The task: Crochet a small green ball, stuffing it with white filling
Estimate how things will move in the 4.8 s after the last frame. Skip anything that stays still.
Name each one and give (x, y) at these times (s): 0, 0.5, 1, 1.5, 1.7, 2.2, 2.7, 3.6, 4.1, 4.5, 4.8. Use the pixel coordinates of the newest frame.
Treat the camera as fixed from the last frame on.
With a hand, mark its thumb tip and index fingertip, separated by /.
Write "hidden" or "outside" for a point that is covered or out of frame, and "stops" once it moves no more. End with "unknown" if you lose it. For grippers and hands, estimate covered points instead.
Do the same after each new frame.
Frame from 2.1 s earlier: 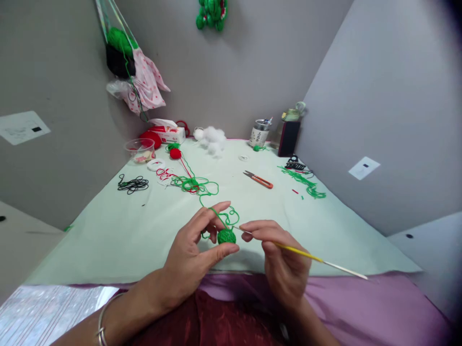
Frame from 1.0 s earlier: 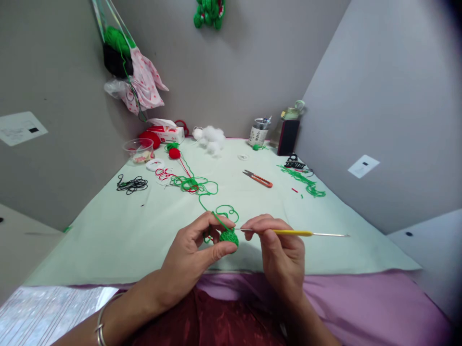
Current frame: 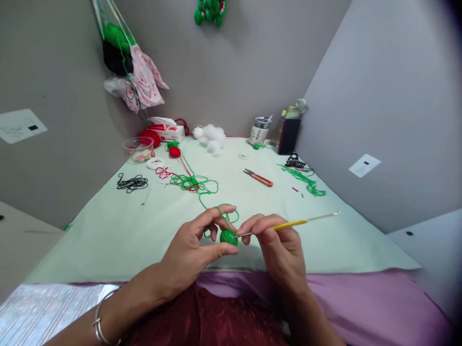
yellow-handled crochet hook: (289, 224) (287, 224) (294, 250) (273, 304) (256, 301) (261, 281) (272, 277) (296, 269) (300, 269) (289, 227) (290, 237)
left hand: (240, 247)/(235, 210) (242, 248)/(238, 213) (237, 246)/(234, 213) (233, 240)/(230, 210) (236, 244)/(234, 211) (239, 237)/(226, 202) (243, 249)/(231, 200) (245, 253)/(235, 205) (238, 244)/(226, 196) (227, 232)/(239, 211) (229, 230)/(244, 213)
right hand: (265, 230)/(252, 235) (267, 228)/(254, 235) (252, 246)/(236, 248) (240, 258)/(229, 242) (237, 254)/(227, 243) (244, 245)/(232, 236) unknown

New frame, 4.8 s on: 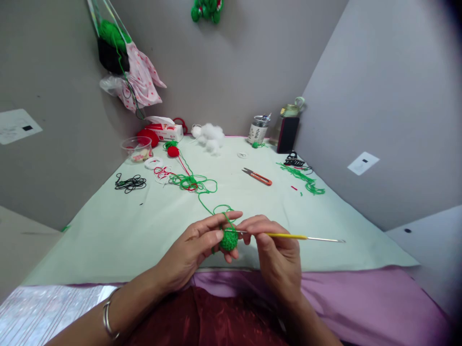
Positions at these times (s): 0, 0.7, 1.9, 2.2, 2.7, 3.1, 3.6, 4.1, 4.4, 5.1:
yellow-handled crochet hook: (289, 236) (281, 219) (287, 237) (283, 237) (283, 229) (280, 232) (262, 209) (245, 206) (242, 205) (236, 226)
small green crocheted ball: (229, 239) (225, 240) (229, 243) (228, 244) (230, 232) (229, 232) (215, 222) (189, 222) (187, 221) (176, 224)
green working yarn: (200, 194) (200, 194) (200, 194) (200, 194) (198, 193) (198, 191) (186, 187) (168, 179) stops
left hand: (228, 230)/(243, 213) (228, 226)/(245, 218) (238, 252)/(239, 213) (237, 253)/(235, 199) (229, 226)/(234, 201) (234, 236)/(231, 198) (214, 211)/(224, 196) (186, 211)/(201, 183) (179, 209)/(192, 176) (183, 230)/(189, 182)
right hand: (258, 233)/(247, 233) (266, 220)/(256, 227) (258, 233)/(250, 234) (257, 238)/(247, 239) (249, 223)/(243, 221) (242, 223)/(235, 222) (233, 207)/(227, 208) (208, 203)/(200, 202) (204, 205)/(196, 204) (196, 215)/(180, 216)

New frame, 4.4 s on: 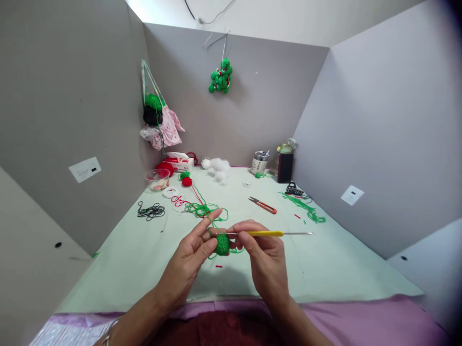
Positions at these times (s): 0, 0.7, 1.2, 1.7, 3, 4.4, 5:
yellow-handled crochet hook: (266, 233) (263, 248) (261, 243) (269, 250) (258, 270) (272, 240) (261, 242)
small green crocheted ball: (222, 245) (214, 247) (217, 245) (222, 251) (225, 260) (223, 258) (229, 266)
left hand: (219, 235)/(221, 209) (223, 252)/(219, 214) (217, 242)/(218, 217) (221, 239)/(224, 222) (230, 244)/(226, 221) (228, 241)/(225, 222) (234, 247)/(231, 226)
right hand: (238, 232)/(233, 231) (231, 240)/(223, 240) (233, 237)/(227, 237) (241, 242)/(234, 241) (233, 251)/(225, 245) (245, 241)/(237, 241) (237, 241)/(230, 241)

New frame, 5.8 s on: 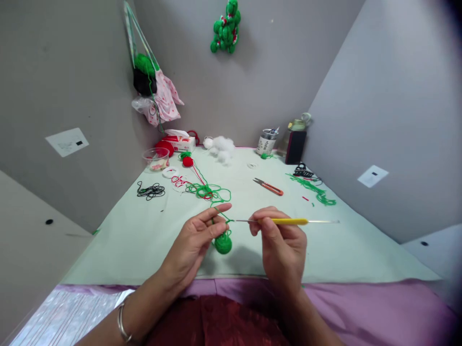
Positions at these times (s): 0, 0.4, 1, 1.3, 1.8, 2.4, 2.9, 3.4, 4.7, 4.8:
yellow-handled crochet hook: (289, 221) (253, 256) (262, 219) (231, 219) (223, 214) (233, 223) (245, 194) (268, 167) (265, 177) (264, 177)
small green crocheted ball: (223, 243) (220, 244) (229, 248) (201, 220) (213, 200) (230, 215) (233, 198) (222, 199) (226, 189) (224, 188)
orange thread snips: (269, 186) (269, 186) (269, 186) (269, 186) (266, 181) (239, 201) (252, 214) stops
green working yarn: (209, 194) (209, 193) (209, 193) (208, 193) (223, 194) (228, 190) (210, 187) (203, 189) stops
left hand: (234, 223)/(233, 206) (235, 221)/(232, 203) (236, 222)/(233, 218) (208, 204)/(206, 207) (210, 184)/(209, 193) (224, 193)/(218, 201) (235, 180)/(232, 184) (233, 189)/(232, 193) (236, 188)/(233, 187) (231, 184)/(232, 187)
right hand: (256, 219)/(248, 220) (235, 231)/(224, 223) (240, 217)/(233, 218) (248, 198)/(243, 195) (259, 176)/(257, 184) (231, 203)/(232, 206) (235, 200)/(238, 204) (258, 167)/(254, 178) (256, 170)/(258, 181) (256, 170)/(258, 181)

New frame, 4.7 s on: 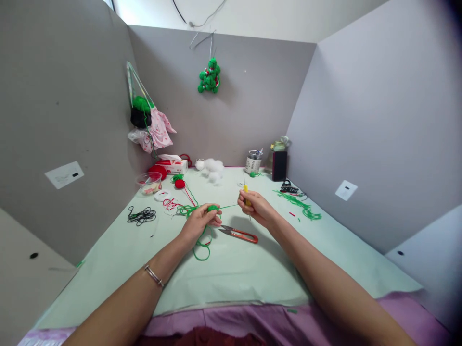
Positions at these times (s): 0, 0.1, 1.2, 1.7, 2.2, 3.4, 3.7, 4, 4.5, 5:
yellow-handled crochet hook: (247, 197) (246, 197) (254, 185) (235, 200) (238, 202) (231, 214) (237, 220) (263, 231) (263, 234) (248, 230)
small green crocheted ball: (212, 210) (211, 209) (275, 191) stops
right hand: (237, 191)/(242, 201) (237, 191)/(242, 201) (251, 188)/(249, 194) (231, 204)/(231, 213) (227, 204)/(227, 214) (222, 218)/(218, 229) (233, 221)/(225, 236) (262, 221)/(243, 231) (246, 234)/(237, 235) (237, 239)/(228, 237)

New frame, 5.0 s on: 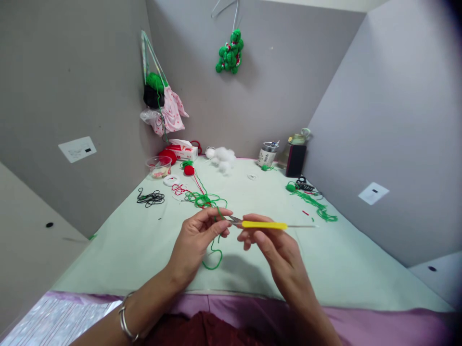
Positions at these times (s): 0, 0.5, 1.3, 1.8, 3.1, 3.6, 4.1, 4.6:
yellow-handled crochet hook: (266, 225) (251, 226) (275, 241) (274, 230) (264, 239) (264, 237) (268, 236) (268, 234)
left hand: (231, 219)/(231, 213) (232, 226)/(232, 209) (238, 237)/(242, 213) (234, 229)/(240, 236) (236, 237)/(256, 230) (234, 230)/(243, 228) (234, 232)/(241, 221) (235, 235)/(242, 224)
right hand: (253, 233)/(243, 230) (259, 224)/(254, 226) (240, 229)/(240, 230) (253, 224)/(251, 229) (234, 238)/(233, 244) (237, 233)/(235, 245) (240, 229)/(238, 239) (240, 229)/(241, 236)

